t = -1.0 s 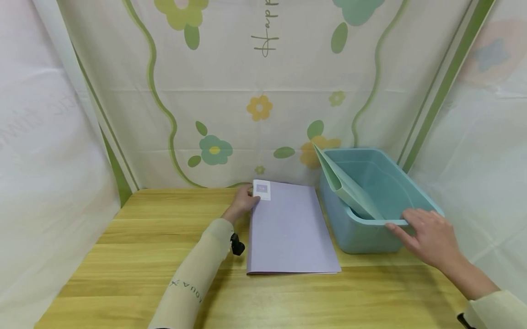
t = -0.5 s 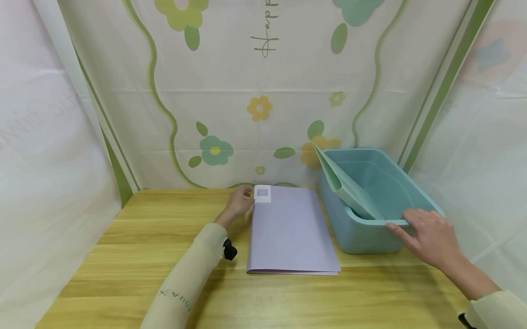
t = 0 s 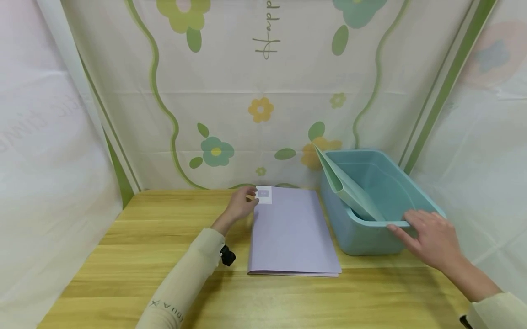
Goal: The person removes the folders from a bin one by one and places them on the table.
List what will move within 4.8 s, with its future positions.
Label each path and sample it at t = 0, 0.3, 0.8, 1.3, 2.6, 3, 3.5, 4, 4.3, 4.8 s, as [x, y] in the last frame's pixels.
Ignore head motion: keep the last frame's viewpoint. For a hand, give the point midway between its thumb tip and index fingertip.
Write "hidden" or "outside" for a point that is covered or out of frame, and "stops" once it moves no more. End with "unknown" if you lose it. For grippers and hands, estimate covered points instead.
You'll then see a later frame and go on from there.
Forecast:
left hand: [257, 196] [260, 193] [265, 193] [276, 192] [300, 190] [307, 189] [316, 190] [325, 189] [331, 188] [345, 187]

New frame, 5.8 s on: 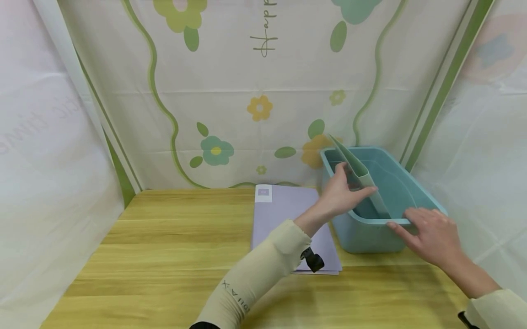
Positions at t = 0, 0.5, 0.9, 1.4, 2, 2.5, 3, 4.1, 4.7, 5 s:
mint green folder: [363, 178] [364, 178] [366, 176] [360, 175] [363, 172] [362, 170] [359, 168] [358, 160] [354, 152] [351, 147]
left hand: [363, 174] [364, 173] [367, 173] [370, 170] [365, 172] [359, 170] [353, 169] [347, 166] [337, 161] [330, 157]

